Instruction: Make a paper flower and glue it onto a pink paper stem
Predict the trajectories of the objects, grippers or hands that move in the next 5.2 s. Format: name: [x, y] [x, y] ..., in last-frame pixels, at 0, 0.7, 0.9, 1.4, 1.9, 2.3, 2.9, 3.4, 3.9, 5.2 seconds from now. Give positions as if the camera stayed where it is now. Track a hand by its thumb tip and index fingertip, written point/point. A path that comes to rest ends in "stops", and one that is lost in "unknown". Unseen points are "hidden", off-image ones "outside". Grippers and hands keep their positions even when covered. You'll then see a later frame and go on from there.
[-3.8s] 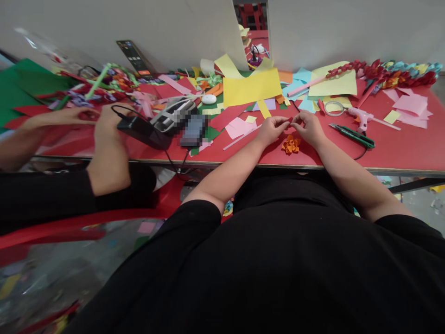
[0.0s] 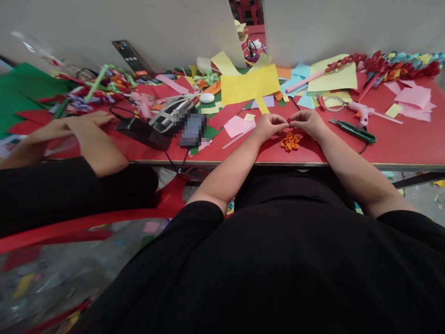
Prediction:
left hand: [289, 125]/[287, 125] [291, 124]/[283, 122] [291, 123]/[281, 121] [289, 124]/[285, 118] [291, 125]/[287, 119] [291, 119]/[287, 121] [290, 119]/[284, 125] [289, 116]/[285, 125] stops

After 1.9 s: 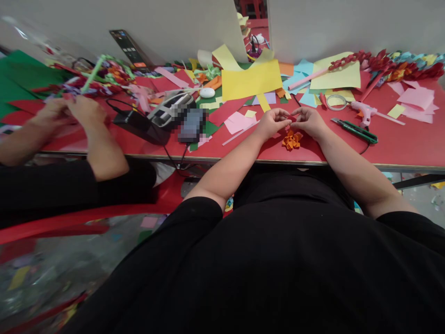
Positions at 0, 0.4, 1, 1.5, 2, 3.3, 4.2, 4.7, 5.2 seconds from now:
small red paper piece: [292, 119] [293, 117] [291, 117] [290, 118] [291, 120] [289, 120] [290, 117] [290, 120] [275, 123]
left hand: [293, 123]/[288, 117] [293, 117]/[288, 118] [292, 117]/[286, 122] [291, 113]/[286, 123] [292, 116]/[284, 127] [290, 114]/[285, 123] [293, 115]/[286, 123] [292, 114]/[285, 125] [278, 119]/[273, 124]
right hand: [286, 127]/[292, 116] [288, 124]/[296, 114] [286, 127]/[290, 114] [287, 126]/[289, 122] [289, 127]/[288, 122] [289, 123]/[286, 123] [287, 124]/[288, 126] [288, 123]/[288, 123] [276, 127]/[278, 125]

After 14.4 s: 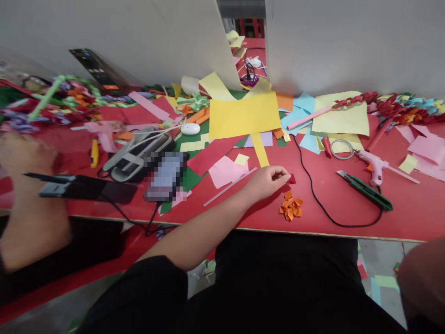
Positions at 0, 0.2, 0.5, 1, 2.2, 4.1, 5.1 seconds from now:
small red paper piece: [292, 178] [296, 175] [297, 165] [297, 163] [296, 167] [294, 162] [295, 169]
left hand: [290, 178]/[287, 185] [294, 171]/[291, 179] [296, 162]/[296, 170] [296, 169]/[295, 165] [292, 172]/[295, 165] [292, 161]/[294, 159] [293, 167]/[297, 166]

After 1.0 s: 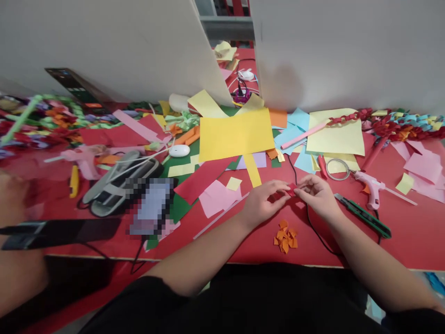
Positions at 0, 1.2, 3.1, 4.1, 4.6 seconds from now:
right hand: [293, 189]/[299, 186] [288, 198]/[292, 194] [291, 208]/[290, 201] [289, 198]/[292, 199] [287, 198]/[293, 195]

